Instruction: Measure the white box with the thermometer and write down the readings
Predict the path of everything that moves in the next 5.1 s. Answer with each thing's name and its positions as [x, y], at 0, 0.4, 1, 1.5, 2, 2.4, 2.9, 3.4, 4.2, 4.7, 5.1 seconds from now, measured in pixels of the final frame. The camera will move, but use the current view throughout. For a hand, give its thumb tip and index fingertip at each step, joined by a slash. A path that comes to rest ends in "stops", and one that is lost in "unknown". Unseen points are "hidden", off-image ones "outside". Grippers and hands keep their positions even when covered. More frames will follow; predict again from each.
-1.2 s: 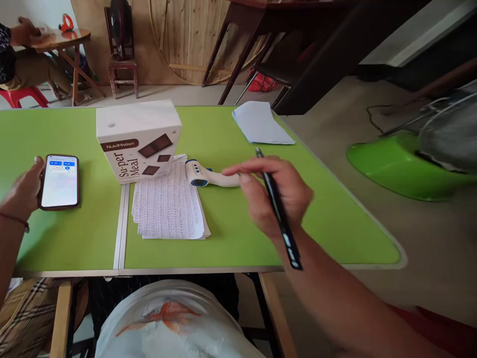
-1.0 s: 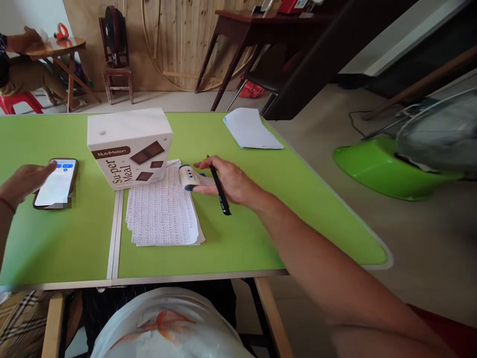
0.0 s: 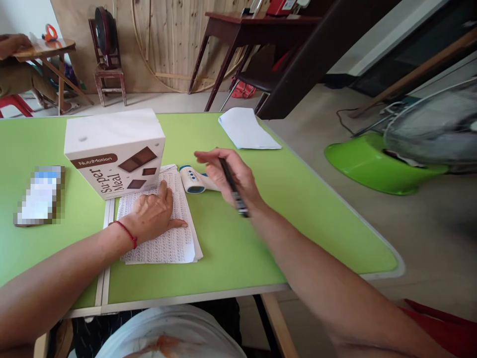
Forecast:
black pen: [233, 186] [196, 177] [206, 162] [203, 177] [205, 179] [202, 186] [204, 159] [196, 169] stops
left hand: [186, 222]/[167, 195] [184, 207]/[169, 185] [178, 210]/[166, 186] [180, 211]/[171, 185] [185, 206]/[172, 175] [180, 206]/[168, 176] [178, 204]/[169, 176] [172, 203]/[168, 181] stops
right hand: [199, 174]/[200, 160] [176, 156]/[170, 160] [180, 156]/[176, 157] [179, 162]/[176, 171] [179, 173]/[182, 170] [180, 175]/[177, 177] [176, 160]/[171, 163] [171, 169]/[176, 172] stops

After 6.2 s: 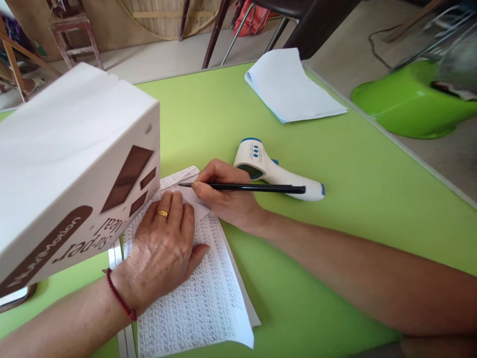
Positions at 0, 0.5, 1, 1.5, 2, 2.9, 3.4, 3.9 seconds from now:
black pen: [243, 187] [240, 187] [242, 188] [243, 187] [241, 188] [253, 182] [348, 178] [319, 250]
left hand: [202, 239]/[189, 203] [202, 238]/[188, 203] [202, 239]/[188, 203] [202, 238]/[188, 202] [203, 238]/[189, 202] [202, 238]/[188, 203] [205, 245]/[191, 229] [220, 242]/[196, 202]
right hand: [195, 186]/[204, 191] [195, 186]/[204, 191] [195, 186]/[205, 191] [197, 186]/[205, 190] [196, 187]/[205, 192] [201, 179]/[212, 185] [273, 137]/[271, 128] [261, 232]/[247, 211]

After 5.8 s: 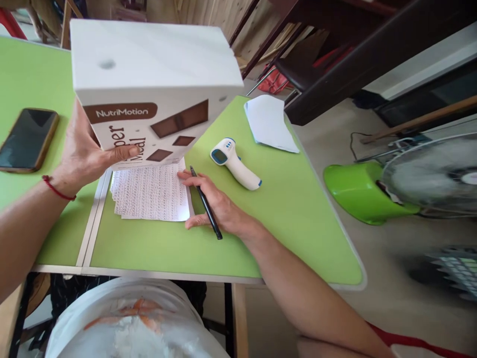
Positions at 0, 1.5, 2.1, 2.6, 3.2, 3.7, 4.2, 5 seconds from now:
black pen: [206, 205] [197, 209] stops
white and blue infrared thermometer: [235, 164] [223, 149] [339, 151] [174, 220] [171, 219] [171, 220] [171, 221] [226, 173]
white Super Meal box: [151, 97] hidden [171, 148] [169, 147] [169, 146] [169, 145] [169, 145] [136, 88]
right hand: [179, 231]/[180, 186] [208, 176]/[207, 158] [267, 181]/[266, 159] [162, 228]/[159, 225] [159, 224]/[156, 234] [158, 226]/[153, 231] [159, 225]/[152, 221] [219, 184]/[225, 169]

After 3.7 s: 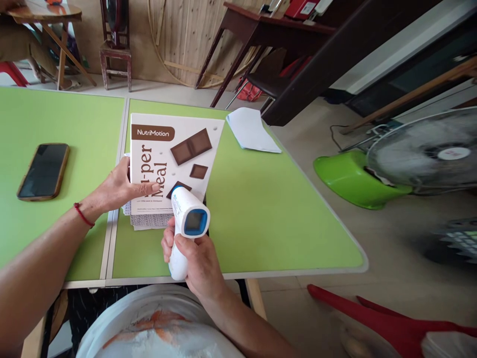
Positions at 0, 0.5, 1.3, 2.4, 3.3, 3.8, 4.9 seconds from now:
black pen: [205, 216] [205, 216] [205, 216] [230, 198] [239, 222] [238, 223] [237, 224]
white and blue infrared thermometer: [186, 228] [186, 228] [225, 181] [231, 184] stops
white Super Meal box: [172, 163] [173, 163] [140, 121] [144, 129] stops
left hand: [165, 189]/[156, 171] [166, 191]/[161, 174] [137, 163]/[122, 132] [183, 232]/[180, 221] [179, 231]/[183, 222] stops
right hand: [175, 234]/[169, 241] [176, 233]/[168, 231] [220, 191]/[223, 177] [220, 198]/[222, 182] [201, 215]/[204, 217] [198, 215]/[203, 220] [199, 216]/[204, 221]

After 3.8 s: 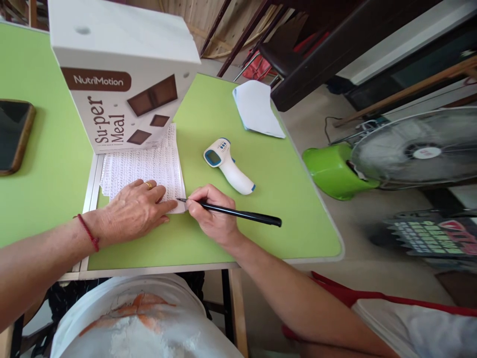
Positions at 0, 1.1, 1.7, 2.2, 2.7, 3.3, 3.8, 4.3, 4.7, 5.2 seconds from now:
black pen: [230, 211] [228, 212] [232, 211] [233, 212] [232, 213] [281, 186] [251, 172] [235, 175] [211, 175] [197, 158]
left hand: [164, 216]/[171, 206] [164, 215]/[168, 207] [164, 215]/[168, 207] [164, 215]/[168, 206] [164, 215]/[168, 207] [163, 216]/[165, 208] [161, 212]/[162, 202] [158, 217]/[166, 193] [159, 219]/[165, 193] [158, 243]/[170, 193]
right hand: [187, 200]/[192, 206] [188, 201]/[193, 207] [190, 200]/[195, 206] [191, 200]/[196, 207] [192, 200]/[198, 207] [217, 161]/[212, 162] [222, 143]/[206, 153] [214, 160]/[205, 152] [206, 172]/[185, 164] [206, 152]/[194, 154]

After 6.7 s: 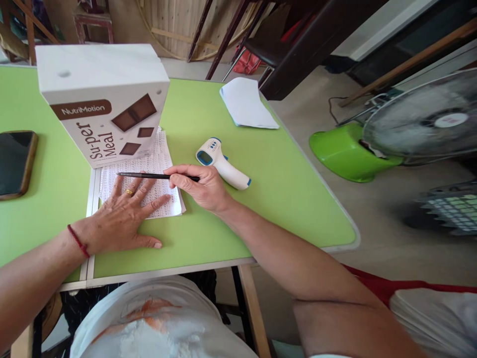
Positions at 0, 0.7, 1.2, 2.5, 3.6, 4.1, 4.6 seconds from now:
black pen: [159, 176] [154, 178] [166, 172] [177, 180] [175, 186] [176, 185] [177, 179]
right hand: [169, 178]/[163, 176] [168, 184]/[158, 180] [180, 167]/[176, 170] [177, 165]/[193, 173] [173, 173]/[189, 177] [174, 170]/[190, 176] [178, 164]/[190, 174]

